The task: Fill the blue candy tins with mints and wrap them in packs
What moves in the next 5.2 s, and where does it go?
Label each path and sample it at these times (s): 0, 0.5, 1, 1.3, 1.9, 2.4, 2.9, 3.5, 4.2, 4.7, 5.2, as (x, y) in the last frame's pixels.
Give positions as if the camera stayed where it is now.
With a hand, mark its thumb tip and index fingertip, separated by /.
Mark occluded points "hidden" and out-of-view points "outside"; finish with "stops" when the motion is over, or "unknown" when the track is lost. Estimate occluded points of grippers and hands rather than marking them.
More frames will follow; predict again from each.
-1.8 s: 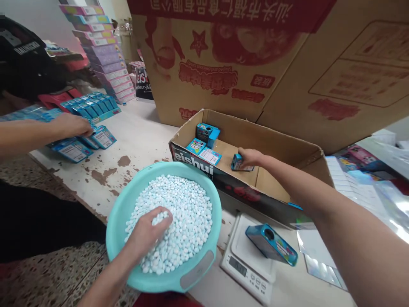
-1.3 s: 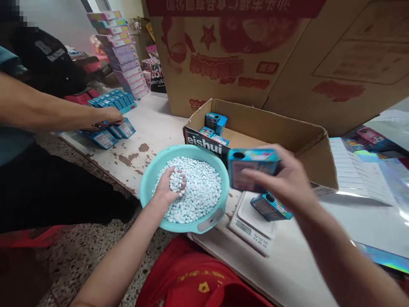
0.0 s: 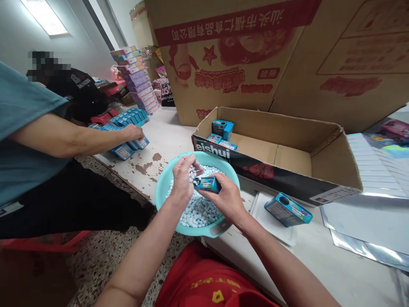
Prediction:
blue candy tin: (206, 184) (207, 186) (236, 178) (223, 184) (209, 187) (208, 187) (209, 186) (210, 186) (222, 187) (244, 199) outside
left hand: (195, 155)/(194, 162) (196, 155)/(196, 161) (217, 210)/(214, 205) (202, 183)/(200, 186) (197, 156)/(193, 157) (196, 153)/(197, 164) (202, 154)/(198, 163) (201, 156)/(197, 165) (198, 176)/(195, 180) (204, 204)/(203, 205) (197, 179)/(194, 182)
right hand: (200, 190)/(205, 182) (201, 191)/(206, 183) (231, 180)/(241, 169) (218, 187)/(226, 177) (203, 192)/(208, 183) (203, 191)/(208, 183) (203, 190)/(209, 182) (204, 190)/(209, 183) (218, 191)/(225, 180) (240, 202)/(245, 192) (399, 265)/outside

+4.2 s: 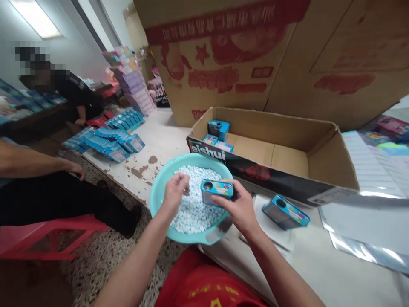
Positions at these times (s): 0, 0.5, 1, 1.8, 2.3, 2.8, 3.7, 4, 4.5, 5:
blue candy tin: (286, 213) (286, 213) (286, 213) (286, 213) (289, 211) (250, 214) (150, 161) stops
blue candy tin: (217, 192) (238, 205) outside (354, 261) (354, 261) (354, 261) (331, 237) (286, 216) stops
left hand: (193, 180)/(191, 184) (201, 208)/(199, 210) (193, 183)/(190, 186) (201, 191)/(198, 189) (204, 200)/(203, 196) (240, 217)/(250, 193) unknown
right hand: (213, 196)/(220, 185) (234, 209)/(240, 196) (401, 272)/outside (344, 258)/(390, 266) (282, 215)/(305, 202) (251, 218)/(257, 205) (327, 239)/(343, 238) (295, 223)/(305, 214) (334, 244)/(331, 241) (319, 234)/(315, 230)

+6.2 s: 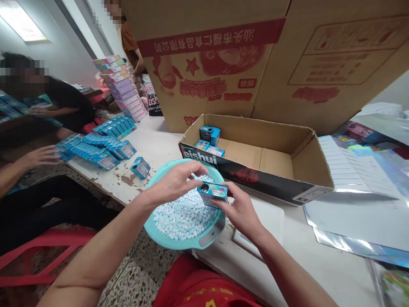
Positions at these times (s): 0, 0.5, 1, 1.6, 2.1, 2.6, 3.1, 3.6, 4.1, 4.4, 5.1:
blue candy tin: (213, 194) (156, 143) (156, 156) stops
blue candy tin: (215, 152) (215, 152) (212, 151) (247, 161) (214, 195) (197, 191) (191, 189) (193, 186) (195, 188) (196, 188) (214, 178)
left hand: (204, 185)/(210, 180) (157, 146)/(150, 143) (165, 160)/(163, 155) (187, 206)/(181, 196) (195, 188)/(189, 190) (182, 164)/(176, 165) (182, 164)/(178, 166) (182, 161)/(179, 165) (185, 163)/(186, 168) (187, 164)/(187, 166) (212, 196)/(208, 192)
right hand: (211, 199)/(213, 191) (221, 144)/(223, 140) (212, 156)/(215, 148) (241, 164)/(243, 158) (208, 190)/(213, 184) (188, 197)/(194, 188) (185, 196)/(191, 188) (187, 195)/(192, 185) (188, 193)/(191, 184) (189, 193)/(192, 183) (208, 180)/(217, 170)

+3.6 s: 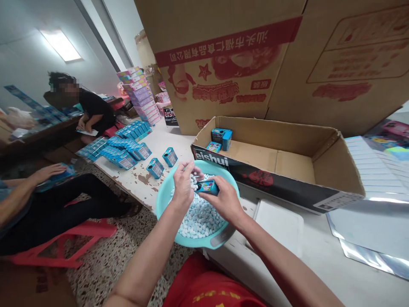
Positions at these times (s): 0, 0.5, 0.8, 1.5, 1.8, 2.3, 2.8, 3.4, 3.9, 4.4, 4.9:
blue candy tin: (206, 187) (208, 189) (208, 189) (227, 180) (219, 188) (204, 195) (206, 193) (207, 188) (209, 189) (210, 191) (211, 188)
left hand: (195, 162)/(192, 166) (198, 164)/(199, 169) (200, 165)/(200, 167) (224, 198)/(220, 194) (205, 199)/(201, 198) (188, 166)/(187, 170) (195, 165)/(192, 172) (198, 164)/(196, 167) (200, 163)/(199, 169) (204, 165)/(203, 171) (203, 166)/(206, 168)
right hand: (200, 195)/(204, 186) (201, 194)/(204, 185) (201, 194)/(205, 184) (221, 181)/(230, 172) (212, 187)/(219, 179) (198, 199)/(202, 191) (199, 198)/(204, 190) (201, 194)/(206, 187) (202, 195)/(208, 187) (203, 195)/(208, 187) (204, 193)/(210, 184)

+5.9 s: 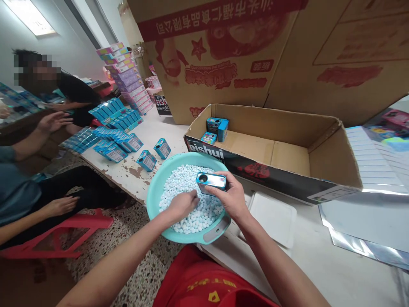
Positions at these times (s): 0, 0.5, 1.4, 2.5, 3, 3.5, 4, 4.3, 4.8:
blue candy tin: (212, 182) (197, 190) (205, 188) (278, 209) stops
blue candy tin: (222, 130) (222, 130) (222, 130) (222, 130) (229, 130) (236, 154) (205, 190) (200, 188) (194, 189)
left hand: (200, 198)/(196, 201) (177, 159)/(177, 170) (190, 183)/(190, 185) (193, 210)/(198, 205) (187, 204)/(191, 200) (179, 184)/(181, 184) (171, 169)/(171, 172) (185, 177)/(186, 180) (181, 182)/(183, 185)
right hand: (206, 187)/(213, 176) (190, 195)/(196, 186) (200, 194)/(207, 183) (246, 136)/(243, 127) (223, 134)/(224, 133) (237, 150)/(237, 144) (198, 188)/(208, 180) (194, 187)/(202, 177) (184, 196)/(193, 170)

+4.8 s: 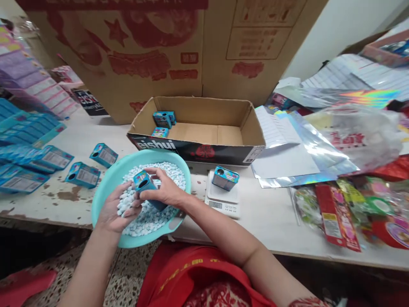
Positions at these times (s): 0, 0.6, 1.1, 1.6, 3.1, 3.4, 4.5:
blue candy tin: (147, 188) (154, 198) (149, 186) (149, 186) (160, 170) (161, 177) (150, 180)
left hand: (133, 186)/(134, 188) (130, 177)/(131, 178) (119, 162)/(118, 167) (123, 163)/(123, 166) (168, 198)/(166, 193) (150, 195)/(148, 193) (124, 154)/(126, 164)
right hand: (134, 197)/(143, 169) (144, 200)/(154, 183) (141, 195)/(145, 183) (141, 194)/(146, 183) (153, 174)/(160, 161) (154, 180)/(160, 168) (140, 187)/(145, 175)

